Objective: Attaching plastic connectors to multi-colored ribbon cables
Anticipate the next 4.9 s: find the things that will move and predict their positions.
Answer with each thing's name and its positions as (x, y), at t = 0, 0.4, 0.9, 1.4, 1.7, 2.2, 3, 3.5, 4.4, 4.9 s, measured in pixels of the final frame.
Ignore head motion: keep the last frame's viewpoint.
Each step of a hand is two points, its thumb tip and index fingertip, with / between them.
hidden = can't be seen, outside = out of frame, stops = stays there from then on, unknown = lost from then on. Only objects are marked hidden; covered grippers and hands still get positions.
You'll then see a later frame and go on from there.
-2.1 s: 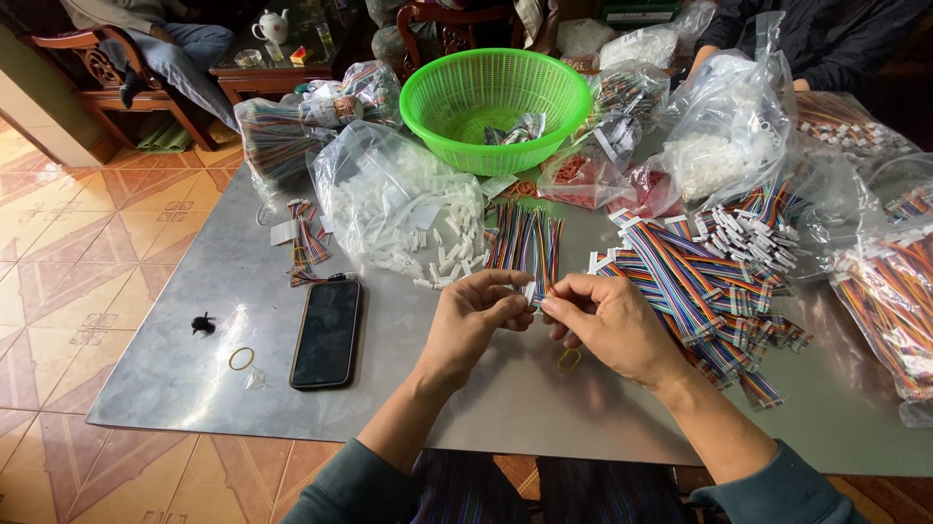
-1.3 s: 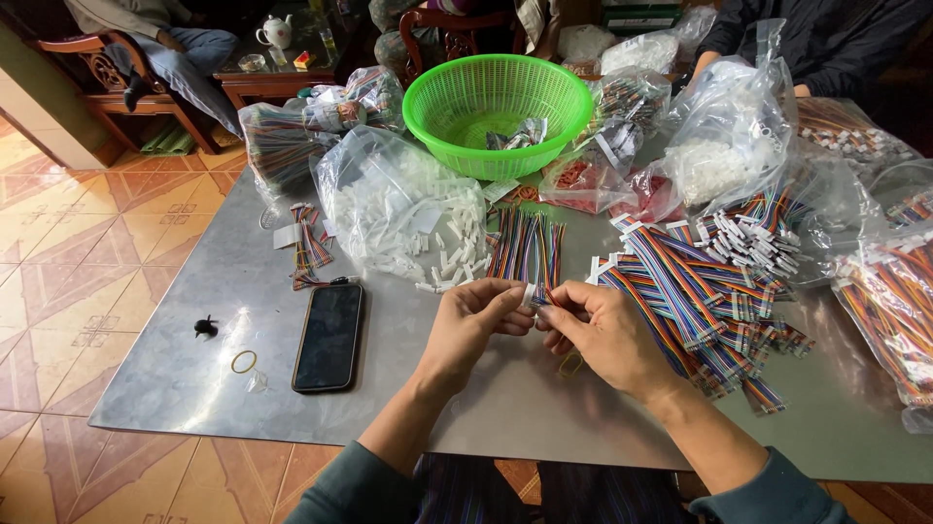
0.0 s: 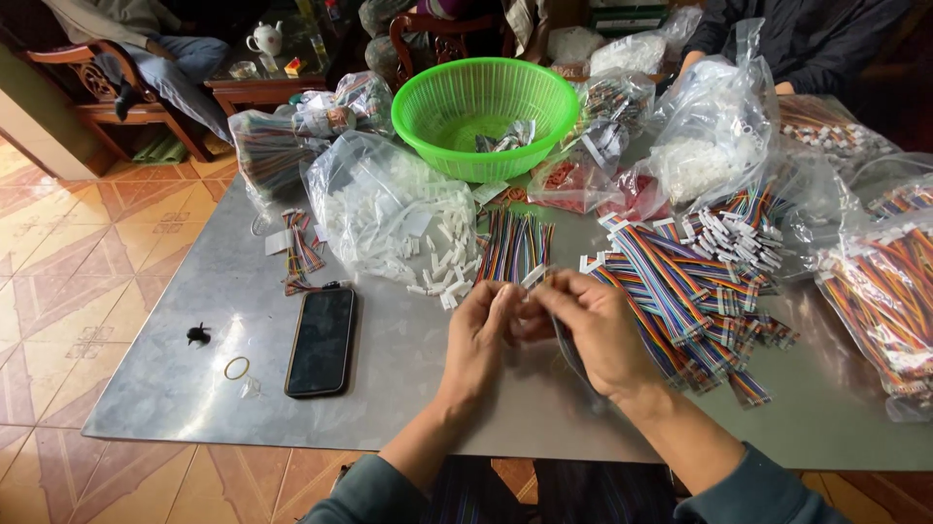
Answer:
rainbow ribbon cable: (564, 335) (537, 315) (542, 298) (571, 352) (560, 380) (555, 370) (572, 358) (578, 366) stops
white plastic connector: (535, 277) (507, 214) (532, 224) (517, 288) hidden hidden (512, 300) stops
left hand: (509, 287)/(524, 302) (556, 340)/(548, 355) (566, 361)/(553, 375) (566, 361)/(521, 377) (524, 313)/(516, 310) (521, 302)/(516, 311) (514, 310)/(515, 297) (508, 302)/(513, 300) (510, 301)/(522, 286) (510, 303)/(522, 287)
right hand: (535, 286)/(531, 298) (545, 283)/(533, 286) (540, 299)/(545, 301) (543, 293)/(549, 302) (515, 330)/(520, 333) (514, 313)/(513, 320) (533, 302)/(533, 301) (536, 301)/(537, 306) (532, 309)/(531, 314) (532, 308)/(531, 314)

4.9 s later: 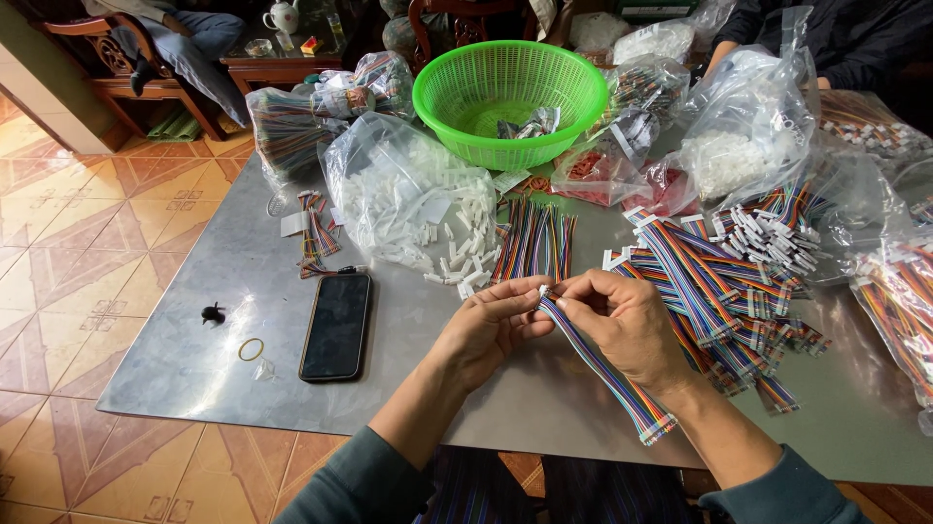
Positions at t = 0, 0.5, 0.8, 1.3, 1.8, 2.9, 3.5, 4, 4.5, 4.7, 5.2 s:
left hand: (536, 295)/(549, 279) (546, 299)/(552, 284) (545, 296)/(548, 278) (546, 298)/(551, 281) (549, 302)/(553, 290) (544, 309)/(546, 281) (543, 308)/(552, 283) (544, 316)/(555, 289) (544, 317)/(553, 290) (546, 318)/(553, 292) (540, 300)/(541, 315)
right hand: (561, 302)/(560, 308) (567, 305)/(565, 314) (562, 300)/(558, 310) (566, 296)/(559, 310) (564, 302)/(557, 313) (554, 307)/(551, 319) (547, 321)/(552, 324) (554, 316)/(557, 327) (545, 323)/(554, 333) stops

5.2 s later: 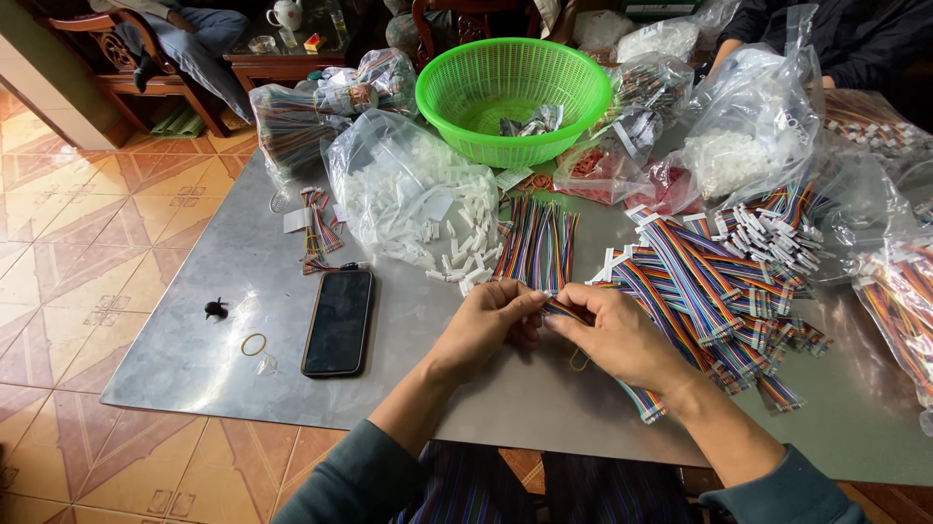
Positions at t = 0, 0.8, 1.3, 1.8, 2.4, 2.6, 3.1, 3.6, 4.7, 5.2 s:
rainbow ribbon cable: (609, 367) (591, 370) (688, 291) hidden hidden hidden hidden hidden hidden hidden
white plastic connector: (547, 298) (534, 290) (638, 218) hidden hidden hidden hidden hidden hidden hidden
rainbow ribbon cable: hidden hidden hidden (539, 253) (561, 252) (569, 254) (548, 262) (564, 276) (602, 326) (609, 343)
left hand: (543, 296)/(544, 312) (528, 285)/(526, 305) (465, 277)/(485, 267) (482, 271)/(496, 264) (569, 315)/(563, 298) (575, 321)/(558, 301) (549, 317)/(543, 299) (559, 328)/(544, 283) (593, 372)/(571, 300) (595, 371)/(594, 344)
right hand: (551, 322)/(557, 329) (542, 311)/(543, 338) (630, 262)/(644, 239) (504, 265)/(534, 239) (559, 283)/(558, 292) (571, 288)/(561, 305) (581, 292)/(565, 291) (554, 312)/(559, 322) (578, 301)/(575, 299) (590, 291)/(589, 294)

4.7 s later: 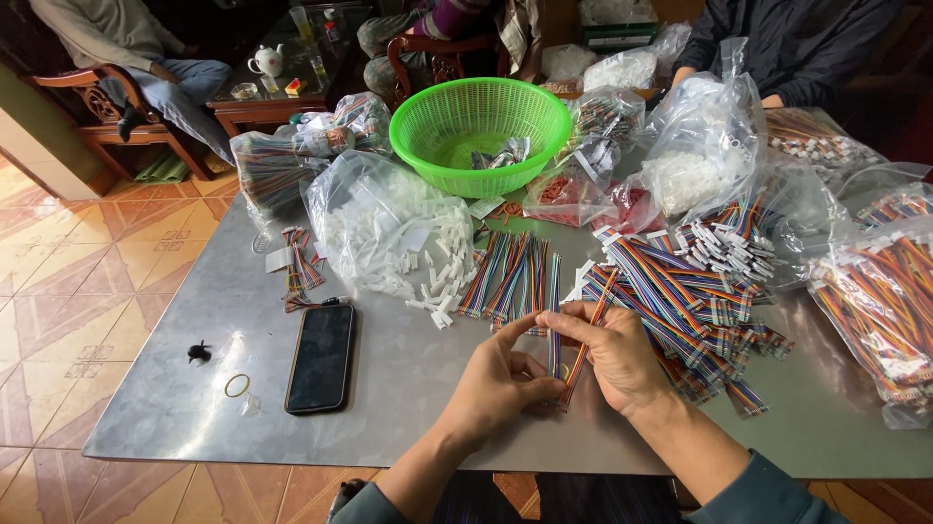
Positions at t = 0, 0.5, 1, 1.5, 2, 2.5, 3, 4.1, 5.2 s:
rainbow ribbon cable: (571, 342) (581, 358) (561, 400) (576, 400) (579, 386) (584, 384) (582, 371) (533, 323) (536, 326)
white plastic connector: hidden hidden hidden hidden (437, 317) (447, 328) (495, 312) (520, 315) (519, 324)
left hand: (564, 387)/(542, 320) (566, 386)/(565, 360) (530, 333)/(521, 338) (530, 329)/(520, 338) (456, 320)/(453, 306) (446, 339)/(439, 322) (495, 312)/(500, 307) (510, 313)/(519, 306) (512, 333)/(519, 311)
right hand: (548, 319)/(546, 318) (559, 309)/(558, 313) (510, 347)/(511, 353) (529, 351)/(529, 358) (529, 334)/(535, 342) (523, 340)/(529, 349) (530, 329)/(539, 340) (530, 327)/(534, 343) (535, 332)/(540, 350)

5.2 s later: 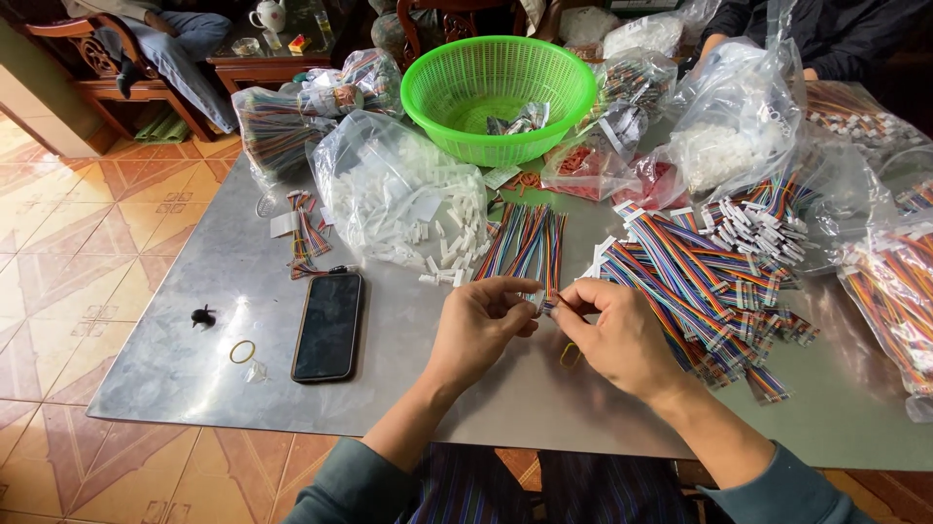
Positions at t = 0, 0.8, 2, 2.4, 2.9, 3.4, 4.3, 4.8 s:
rainbow ribbon cable: (555, 304) (563, 317) (558, 311) (549, 325) (548, 330) (606, 317) (574, 321) (583, 372)
white plastic connector: (538, 301) (540, 299) (539, 295) (540, 294) (538, 300) (609, 241) (564, 246) (506, 298)
left hand: (530, 310)/(538, 287) (531, 308)/(538, 288) (531, 304)/(536, 287) (534, 293)/(538, 309) (531, 295)/(532, 314) (601, 381)/(587, 381) (598, 397)/(582, 398) (551, 303)/(529, 287)
right hand: (555, 310)/(559, 329) (553, 306)/(549, 325) (551, 310)/(545, 322) (544, 308)/(536, 324) (535, 315)/(531, 329) (604, 259)/(596, 262) (571, 288)/(570, 291) (544, 313)/(547, 318)

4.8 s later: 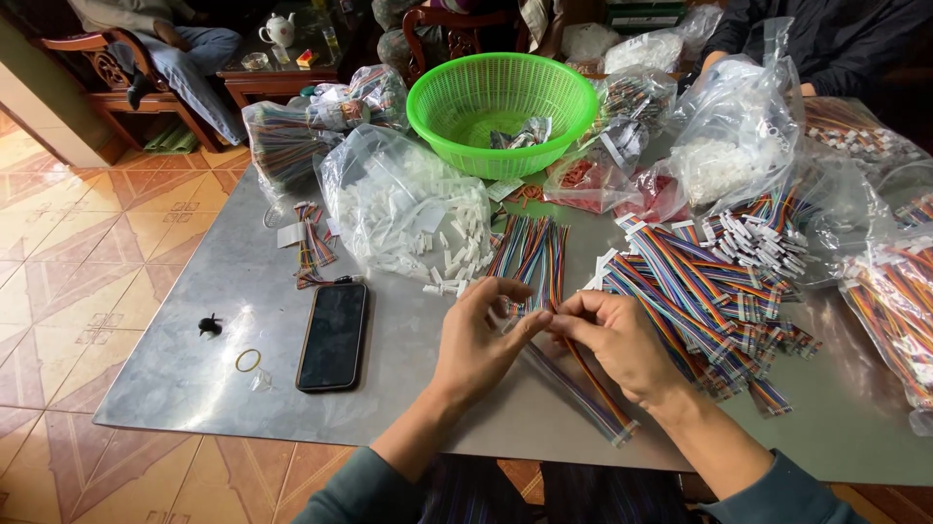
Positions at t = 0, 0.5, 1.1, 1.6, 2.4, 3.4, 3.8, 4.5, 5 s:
rainbow ribbon cable: (583, 381) (574, 378) (585, 374) (593, 380) (598, 380) (597, 386) (596, 379) (559, 328) (556, 326)
white plastic connector: (506, 307) (501, 313) (496, 319) (532, 307) (537, 307) stops
left hand: (551, 312)/(529, 297) (544, 309)/(536, 318) (523, 338)/(526, 318) (527, 310)/(527, 298) (532, 313)/(533, 298) stops
right hand: (544, 322)/(547, 327) (542, 323)/(537, 328) (561, 306)/(561, 312) (554, 320)/(555, 325) (557, 320)/(560, 329) (559, 318)/(561, 330) (555, 310)/(562, 324) (562, 310)/(556, 323) (557, 313)/(551, 324)

